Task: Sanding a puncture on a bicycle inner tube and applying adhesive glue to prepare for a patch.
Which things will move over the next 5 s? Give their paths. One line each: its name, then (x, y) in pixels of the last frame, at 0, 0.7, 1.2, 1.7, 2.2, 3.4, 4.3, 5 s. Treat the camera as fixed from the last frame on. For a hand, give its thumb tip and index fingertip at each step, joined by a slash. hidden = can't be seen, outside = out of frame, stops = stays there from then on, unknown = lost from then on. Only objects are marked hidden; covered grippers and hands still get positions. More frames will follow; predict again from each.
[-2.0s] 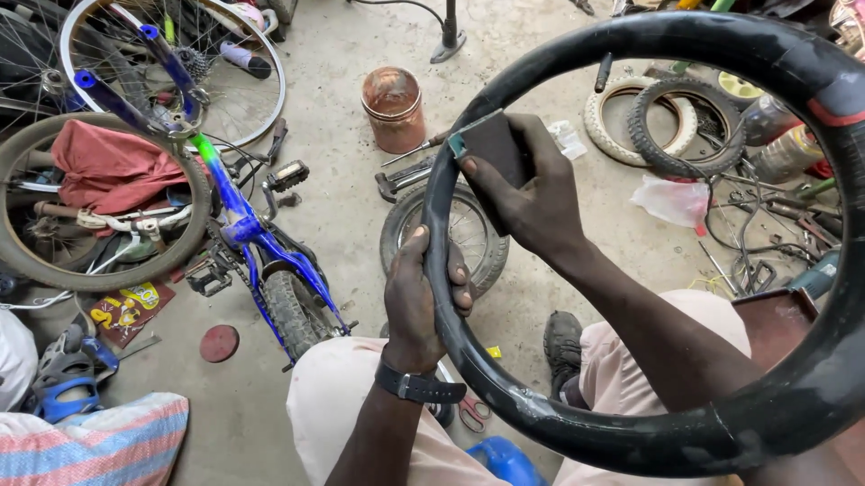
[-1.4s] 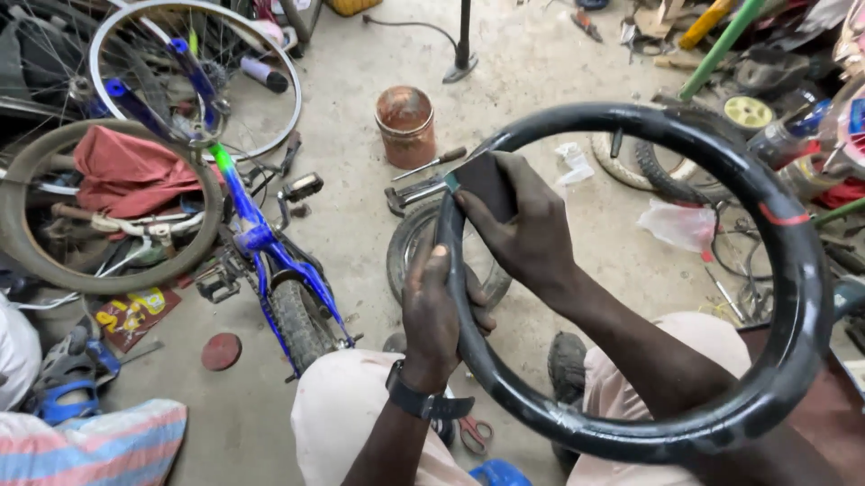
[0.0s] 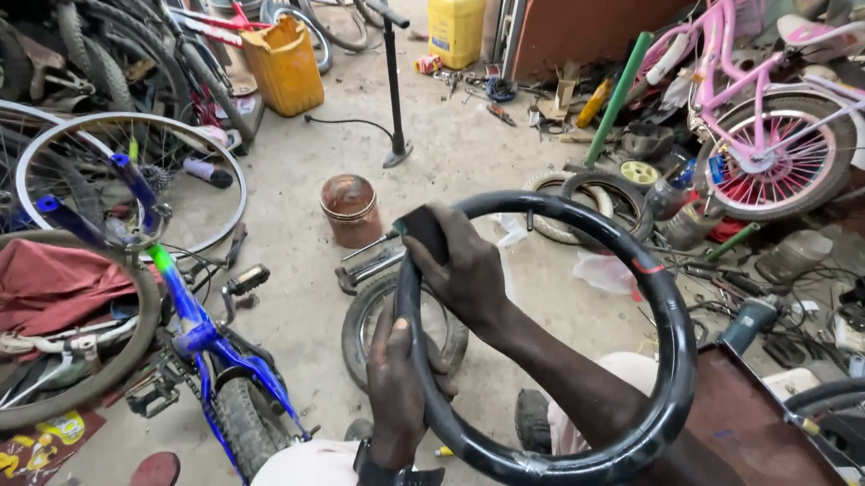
black bicycle inner tube: (409, 286) (400, 298) (397, 289) (397, 290) (397, 276) (392, 280) (386, 282) (394, 325)
folded dark sandpaper: (423, 232) (417, 259) (415, 250) (422, 247) (420, 227) (464, 242) (465, 258) (408, 286)
left hand: (395, 324)/(407, 291) (388, 325)/(397, 292) (380, 319)/(396, 287) (382, 320)/(394, 286) (381, 319)/(404, 293) (376, 320)/(387, 289) (368, 316)/(411, 338) (372, 319)/(390, 293)
right hand: (410, 244)/(429, 208) (401, 270)/(416, 233) (402, 262)/(420, 222) (403, 257)/(421, 219) (400, 236)/(425, 200) (437, 244)/(463, 220) (444, 265)/(459, 236) (384, 302)/(404, 260)

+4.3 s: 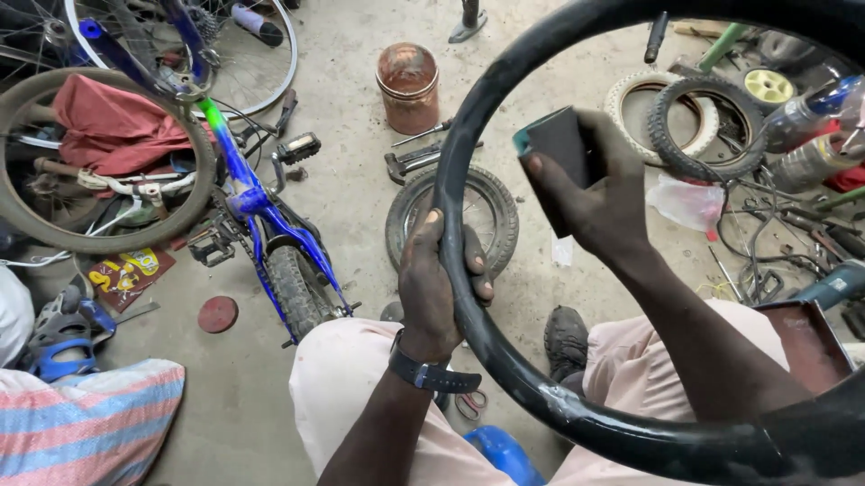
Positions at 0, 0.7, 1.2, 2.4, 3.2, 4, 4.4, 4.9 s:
black bicycle inner tube: (453, 169) (451, 223) (450, 231) (460, 175) (458, 195) (441, 196) stops
folded dark sandpaper: (557, 153) (480, 178) (476, 195) (509, 163) (485, 138) (472, 157) (484, 142) (474, 152)
left hand: (425, 208)/(474, 242) (427, 212)/(450, 185) (425, 212)/(455, 209) (434, 202)/(471, 253) (445, 219)/(454, 192) (428, 213)/(434, 187) (435, 216)/(443, 184) (428, 209)/(431, 180)
right hand: (528, 157)/(555, 121) (447, 194)/(480, 143) (443, 206)/(475, 161) (474, 184)/(502, 131) (455, 151)/(490, 101) (438, 176)/(476, 121) (449, 153)/(484, 101) (446, 172)/(474, 120)

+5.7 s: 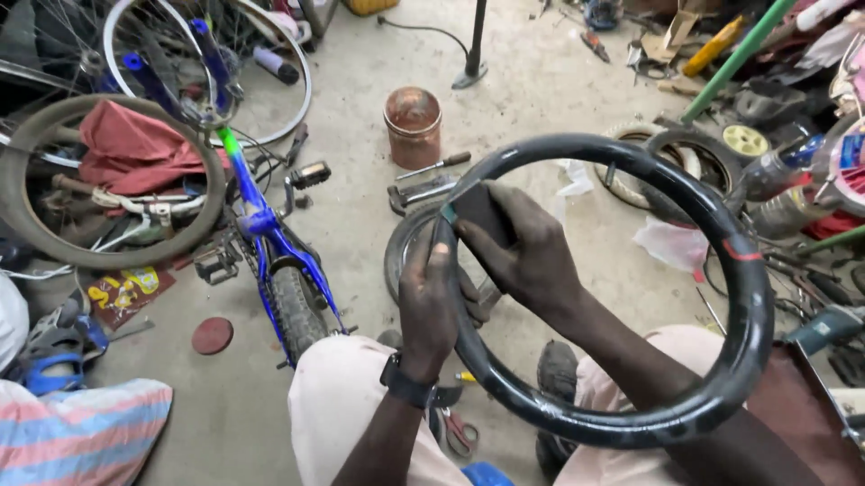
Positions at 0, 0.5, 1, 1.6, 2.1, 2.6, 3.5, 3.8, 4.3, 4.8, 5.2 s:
black bicycle inner tube: (445, 234) (445, 237) (448, 230) (454, 235) (459, 238) (461, 220) (467, 213) (460, 217) (453, 212) (443, 216) (421, 203)
folded dark sandpaper: (477, 213) (480, 216) (489, 219) (499, 216) (514, 218) (538, 180) (513, 163) (497, 179) (488, 174) (506, 220) (533, 236)
left hand: (438, 247)/(441, 221) (440, 251)/(442, 224) (439, 247)/(444, 222) (446, 252)/(455, 225) (450, 249)/(455, 220) (438, 251)/(453, 231) (455, 248)/(451, 215) (446, 249)/(445, 216) (439, 246)/(437, 212) (423, 249)/(426, 222) (399, 239)/(433, 265)
right hand: (452, 227)/(477, 184) (453, 231)/(476, 188) (459, 236)/(481, 195) (467, 227)/(487, 188) (474, 231)/(493, 191) (490, 193)/(519, 149) (480, 166)/(514, 128) (470, 182)/(505, 147) (461, 175)/(497, 138) (476, 220)/(508, 184) (508, 233)/(534, 206)

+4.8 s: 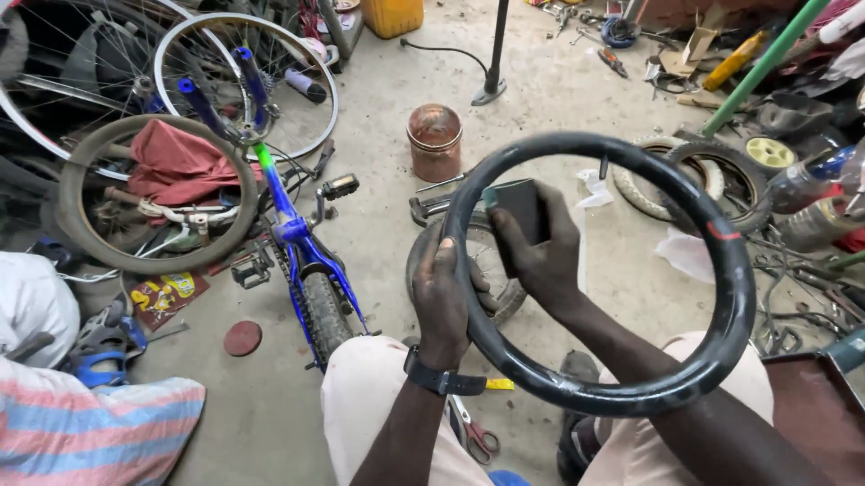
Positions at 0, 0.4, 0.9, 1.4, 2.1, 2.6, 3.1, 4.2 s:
black bicycle inner tube: (459, 213) (439, 200) (407, 216) (355, 139) (418, 166) (492, 127) (487, 130) (498, 150)
folded dark sandpaper: (518, 212) (546, 232) (546, 375) (541, 382) (534, 392) stops
yellow glue tube: (499, 385) (499, 385) (499, 385) (493, 327) (486, 253) hidden (609, 86) (599, 125)
small glue cap: hidden hidden hidden hidden (482, 237) (570, 176) (573, 166) (525, 187)
left hand: (440, 244)/(444, 220) (418, 234)/(449, 259) (392, 238)/(415, 251) (341, 132)/(359, 106) (400, 207)/(430, 197) (469, 160)/(491, 165) (498, 177)/(499, 153) (501, 201)/(507, 188)
right hand: (491, 217)/(522, 183) (523, 232)/(548, 207) (535, 366)/(540, 370) (467, 291)/(472, 284) (478, 255)/(482, 242) (555, 189)/(563, 164) (565, 182)/(553, 160) (528, 207)/(514, 177)

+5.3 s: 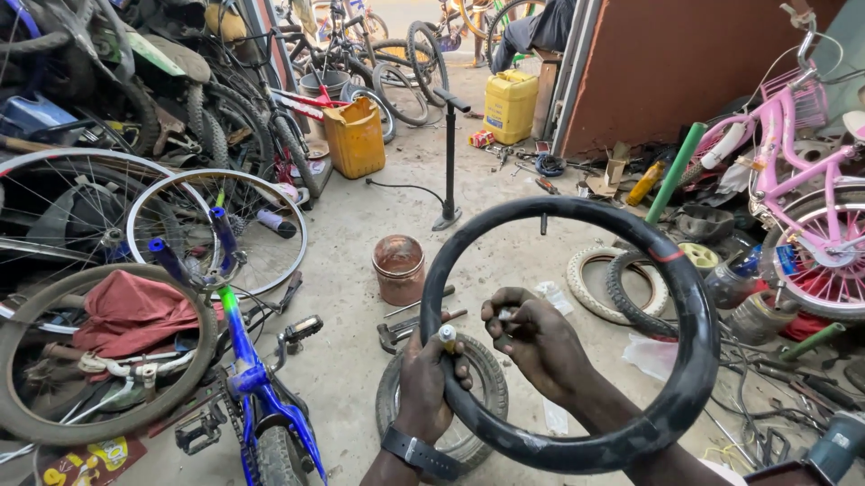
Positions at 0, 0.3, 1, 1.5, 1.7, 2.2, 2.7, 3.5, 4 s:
black bicycle inner tube: (432, 290) (423, 287) (438, 301) (450, 314) (450, 313) (455, 318) (460, 325) stops
yellow glue tube: (447, 340) (438, 328) (455, 377) (472, 348) (519, 281) (505, 290) stops
left hand: (444, 331)/(447, 311) (433, 319)/(436, 308) (448, 332)/(452, 326) (459, 339)/(461, 338) (461, 343)/(466, 332) (467, 349)/(476, 333) (472, 352)/(481, 334) stops
right hand: (519, 319)/(497, 300) (453, 350)/(443, 312) (461, 344)/(456, 331) (480, 341)/(469, 337) (541, 290)/(538, 277) (529, 278)/(535, 280) (522, 284)/(532, 283) (523, 286)/(537, 284) (526, 281)/(542, 278)

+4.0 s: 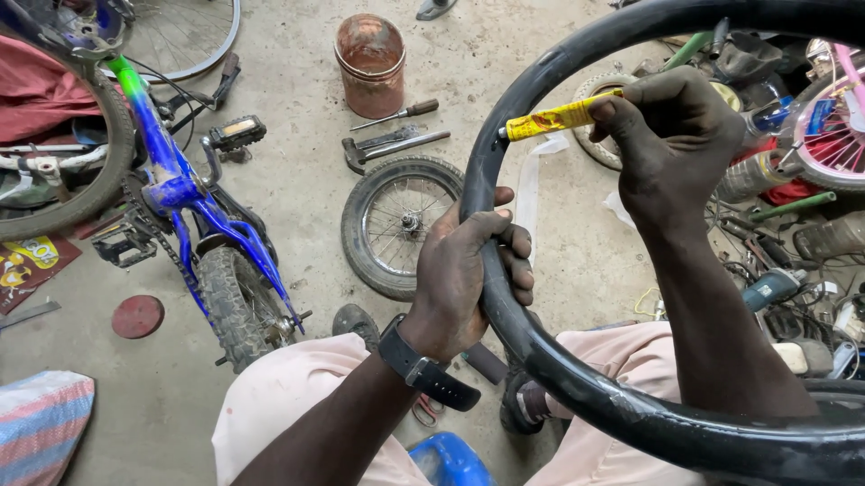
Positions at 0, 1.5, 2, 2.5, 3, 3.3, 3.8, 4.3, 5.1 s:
black bicycle inner tube: (482, 165) (486, 167) (487, 167) (485, 165) (485, 161) (481, 144) (456, 124) (473, 143) (486, 174)
yellow glue tube: (557, 117) (559, 138) (560, 143) (577, 116) (589, 115) (570, 155) (515, 203) (513, 216) (528, 239)
left hand: (496, 214)/(508, 189) (501, 214)/(510, 186) (502, 214)/(510, 185) (499, 210)/(509, 187) (497, 209)/(509, 183) (492, 200)/(500, 178) (474, 182)/(477, 162) (484, 199)/(489, 176) (497, 212)/(508, 195)
right hand: (597, 105)/(627, 101) (597, 131)/(630, 127) (599, 137)/(627, 128) (621, 106)/(646, 110) (637, 106)/(647, 104) (600, 159)/(587, 153) (524, 237)/(526, 214) (600, 192)/(575, 146) (534, 201)/(503, 149)

